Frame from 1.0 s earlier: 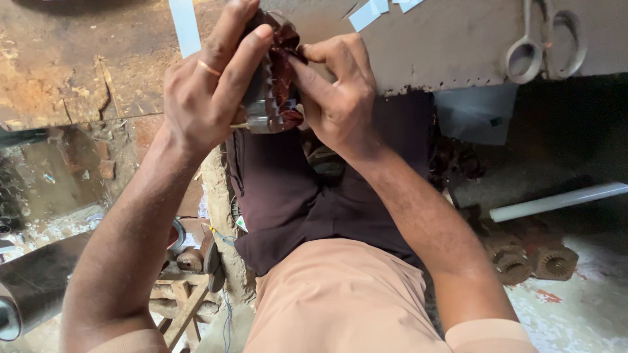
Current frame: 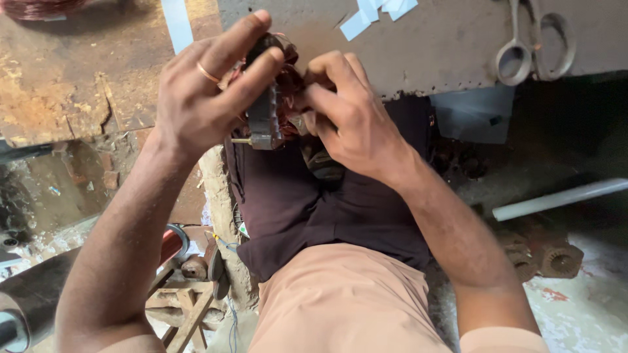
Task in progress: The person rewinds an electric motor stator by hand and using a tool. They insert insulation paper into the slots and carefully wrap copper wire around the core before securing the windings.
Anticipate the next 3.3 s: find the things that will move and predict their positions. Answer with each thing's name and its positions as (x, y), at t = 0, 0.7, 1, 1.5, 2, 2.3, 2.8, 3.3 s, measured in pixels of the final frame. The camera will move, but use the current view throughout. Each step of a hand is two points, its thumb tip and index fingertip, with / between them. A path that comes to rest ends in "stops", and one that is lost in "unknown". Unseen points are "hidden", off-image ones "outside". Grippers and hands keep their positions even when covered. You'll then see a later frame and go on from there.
motor stator with copper windings: (265, 92) (263, 93) (258, 92) (259, 89) (256, 92) stops
left hand: (255, 76)/(273, 50) (254, 87)/(271, 39) (259, 71)/(245, 18) (272, 67)/(246, 6) (265, 70)/(259, 27) (267, 66)/(257, 26) (253, 71)/(255, 31) (262, 73)/(254, 38)
right hand: (312, 107)/(306, 97) (297, 76)/(284, 25) (298, 76)/(283, 28) (293, 74)/(282, 26) (289, 75)/(287, 29) (293, 73)/(283, 27) stops

